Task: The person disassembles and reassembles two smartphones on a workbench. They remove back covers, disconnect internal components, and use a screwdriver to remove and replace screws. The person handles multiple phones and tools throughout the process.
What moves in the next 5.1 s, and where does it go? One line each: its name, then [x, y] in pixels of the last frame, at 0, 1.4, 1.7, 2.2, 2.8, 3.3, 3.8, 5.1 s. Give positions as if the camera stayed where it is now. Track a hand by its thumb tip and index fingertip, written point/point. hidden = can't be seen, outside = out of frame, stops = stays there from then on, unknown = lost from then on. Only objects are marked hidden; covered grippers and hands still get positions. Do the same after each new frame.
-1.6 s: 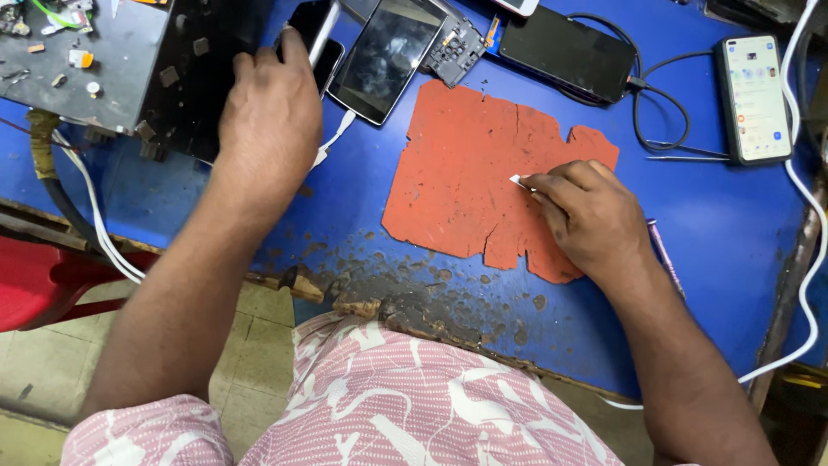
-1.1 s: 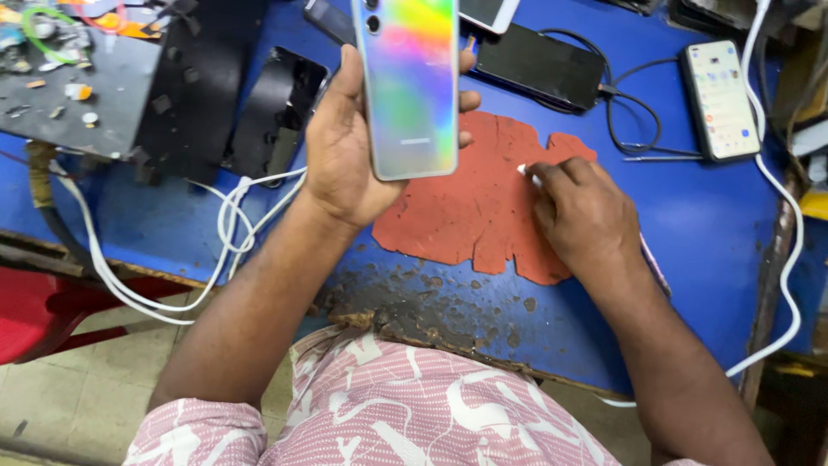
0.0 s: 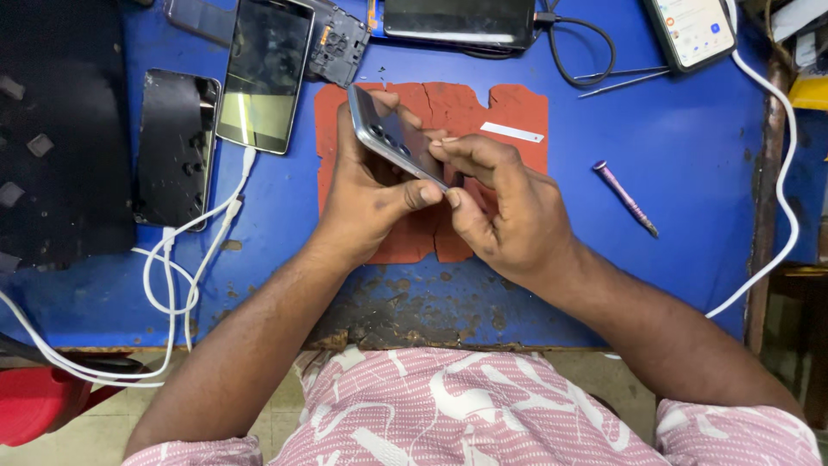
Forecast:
silver smartphone: [399, 140] [421, 195] [421, 208] [432, 226] [427, 202] [400, 167] [395, 157] [401, 171]
iridescent phone back cover: [406, 140] [423, 205] [424, 218] [436, 231] [431, 236] [412, 160] [401, 139] [403, 135]
left hand: [440, 198]/[392, 99] [414, 160]/[461, 159] [426, 162]/[466, 205] [440, 183]/[480, 155] [435, 186]/[481, 158] [413, 186]/[381, 67] [420, 180]/[348, 69] [417, 185]/[354, 68]
right hand: [450, 191]/[460, 141] [458, 203]/[455, 177] [456, 213]/[459, 175] [419, 263]/[447, 216] [420, 260]/[433, 253] [405, 277]/[430, 190] [455, 191]/[437, 146] [472, 194]/[443, 150]

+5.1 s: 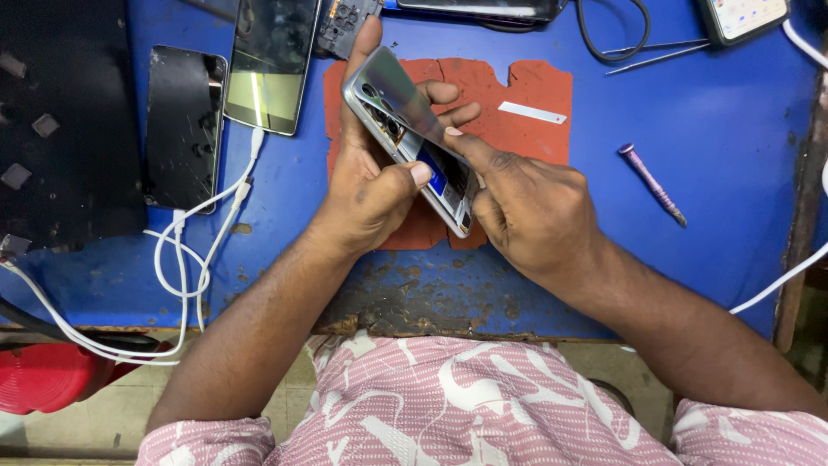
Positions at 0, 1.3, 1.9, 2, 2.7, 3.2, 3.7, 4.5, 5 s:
silver smartphone: [414, 153] [404, 180] [434, 209] [441, 224] [448, 232] [406, 177] [386, 151] [370, 137] [390, 135]
iridescent phone back cover: [417, 114] [422, 139] [598, 103] [608, 83] [584, 86] [580, 43] [521, 62] [494, 83] [494, 83]
left hand: [430, 168]/[365, 41] [393, 166]/[379, 55] [421, 218]/[478, 147] [426, 233]/[491, 176] [435, 237]/[503, 164] [397, 188]/[434, 63] [398, 168]/[403, 51] [366, 128]/[394, 68] [327, 117]/[349, 49]
right hand: [489, 177]/[459, 130] [469, 177]/[474, 140] [617, 114]/[677, 84] [650, 92]/[717, 57] [692, 48]/[710, 46] [631, 57]/outside [572, 73]/outside [516, 125]/[515, 97] [424, 245]/[430, 137]

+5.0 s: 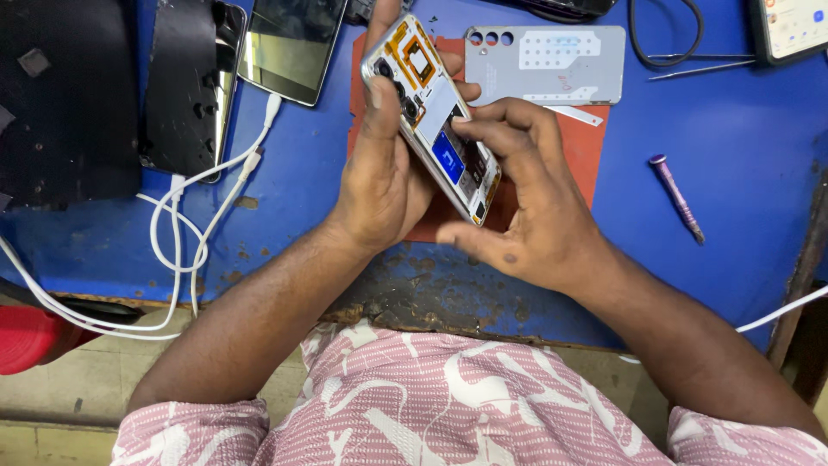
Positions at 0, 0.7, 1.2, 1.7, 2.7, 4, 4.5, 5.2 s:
silver smartphone: [433, 119] [482, 106] [470, 197] [476, 203] [458, 189] [445, 189] stops
purple screwdriver: [677, 199] [677, 199] [677, 199] [675, 217] [569, 229] [561, 265] [560, 281] [556, 265]
left hand: [366, 91]/[389, 18] [446, 108]/[416, 27] [322, 66]/[380, 35] [468, 213]/[477, 143] [447, 238]/[487, 157] [474, 214]/[487, 199] [495, 246]/[503, 214] [484, 232]/[496, 212]
right hand: [446, 238]/[468, 125] [582, 123]/[487, 111] [506, 242]/[466, 202] [661, 209]/[676, 193] [559, 237]/[599, 211] [548, 226]/[548, 207] [549, 234]/[549, 219] [540, 250]/[548, 219]

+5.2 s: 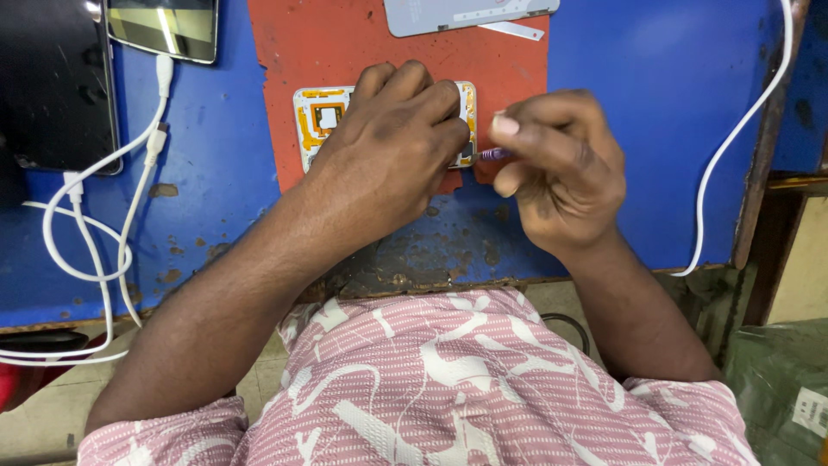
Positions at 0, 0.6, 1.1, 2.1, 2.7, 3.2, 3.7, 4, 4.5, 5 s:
purple screwdriver: [498, 153] [504, 158] [581, 135] [524, 150] [500, 154] [496, 150] [515, 155] [572, 136] [584, 130] [577, 126]
left hand: [440, 172]/[449, 146] [436, 170]/[447, 149] [465, 165]/[467, 147] [451, 154]/[450, 141] [448, 169]/[450, 144] [453, 174]/[453, 144] [454, 167]/[459, 142] [471, 167]/[474, 144] [488, 154]/[475, 143] [484, 154]/[477, 143]
right hand: [498, 174]/[500, 136] [495, 161]/[515, 129] [562, 141]/[629, 88] [526, 151]/[561, 108] [494, 172]/[515, 134] [494, 175]/[503, 133] [512, 162]/[535, 122] [556, 148]/[612, 96] [573, 139]/[645, 90] [561, 132]/[628, 83]

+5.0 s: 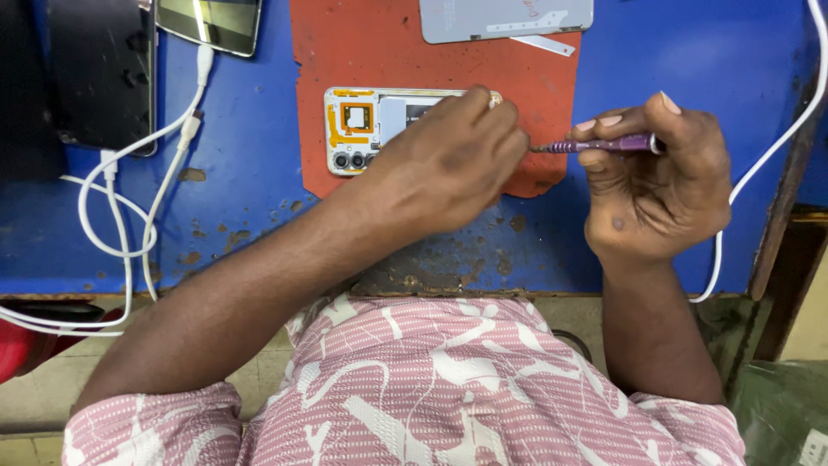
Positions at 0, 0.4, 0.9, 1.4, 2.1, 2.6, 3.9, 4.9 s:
silver smartphone: [406, 129] [439, 134] [441, 130] [435, 131] [411, 127] stops
purple screwdriver: [598, 145] [549, 141] [544, 138] [500, 133] [522, 128] [512, 131] [534, 137] [618, 110]
left hand: [502, 165]/[496, 153] [453, 102]/[451, 88] [460, 99]/[472, 92] [466, 108]/[458, 99] [475, 149]/[465, 126] [468, 133]/[469, 127] [475, 153]/[467, 129] [505, 130]/[495, 119]
right hand: [581, 149]/[653, 106] [538, 145]/[583, 95] [535, 142]/[573, 93] [518, 130]/[508, 114] [527, 136]/[530, 97] [518, 135]/[528, 93] [529, 135]/[557, 95] [591, 111]/[681, 54]

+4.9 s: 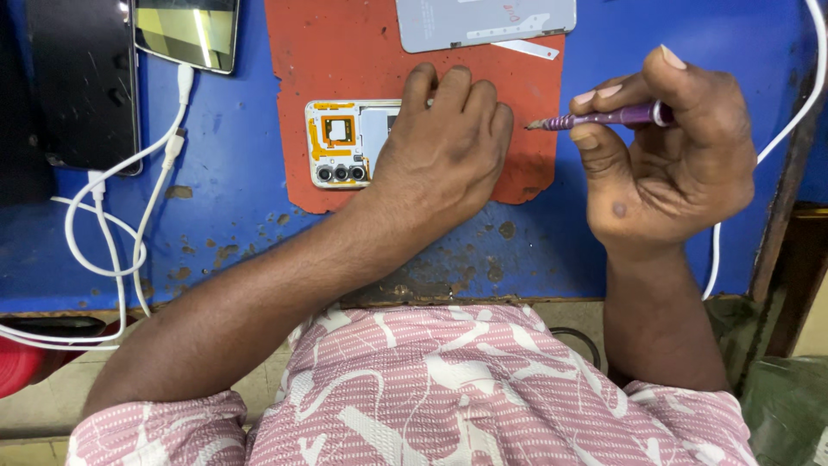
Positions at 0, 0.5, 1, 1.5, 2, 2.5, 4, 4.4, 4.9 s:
silver smartphone: [388, 142] [405, 145] [405, 145] [415, 145] [416, 147] [417, 145] [417, 145] [418, 145] [392, 140]
purple screwdriver: [600, 119] [585, 115] [573, 112] [506, 143] [468, 146] [468, 143] [465, 145] [470, 146] [507, 145]
right hand: [574, 120]/[661, 62] [558, 115]/[628, 58] [547, 113]/[617, 58] [494, 149]/[522, 95] [471, 161]/[454, 159] [487, 143]/[476, 132] [476, 160]/[475, 126] [474, 158]/[470, 131] [510, 145]/[529, 110]

